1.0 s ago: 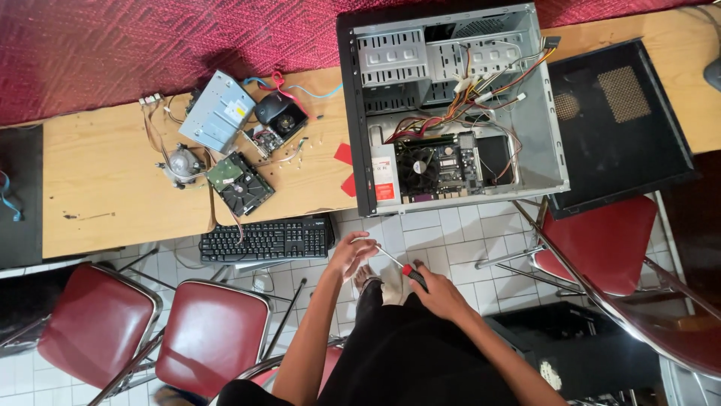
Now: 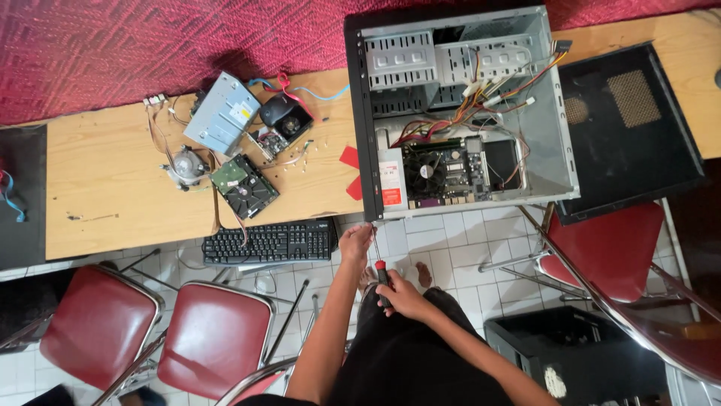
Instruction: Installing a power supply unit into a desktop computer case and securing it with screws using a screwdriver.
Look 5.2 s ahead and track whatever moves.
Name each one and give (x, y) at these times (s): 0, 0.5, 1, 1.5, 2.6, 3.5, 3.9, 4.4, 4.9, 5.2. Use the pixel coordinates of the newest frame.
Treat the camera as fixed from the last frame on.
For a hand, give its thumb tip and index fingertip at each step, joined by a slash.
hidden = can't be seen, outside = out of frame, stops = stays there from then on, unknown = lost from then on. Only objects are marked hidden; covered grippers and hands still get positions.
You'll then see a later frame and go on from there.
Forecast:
left hand: (369, 226)/(360, 227) (372, 225)/(363, 225) (371, 226)/(363, 226) (373, 228)/(370, 225) (386, 267)/(388, 256) stops

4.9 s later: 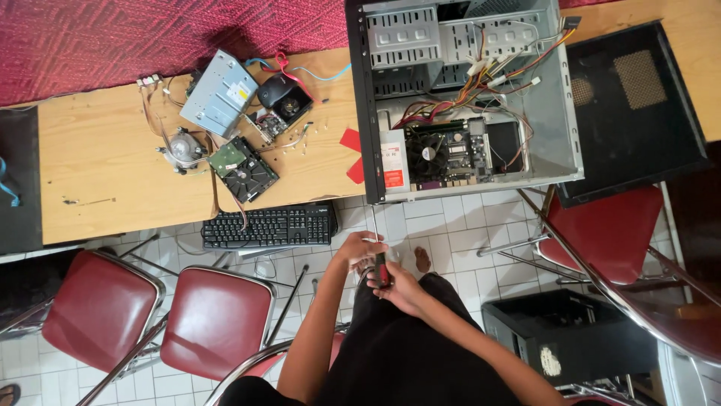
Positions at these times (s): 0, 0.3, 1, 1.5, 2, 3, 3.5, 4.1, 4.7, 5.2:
left hand: (386, 248)/(383, 237) (388, 247)/(388, 237) (388, 247)/(383, 236) (382, 250)/(383, 237) (384, 245)/(385, 235) (378, 157)/(354, 134) stops

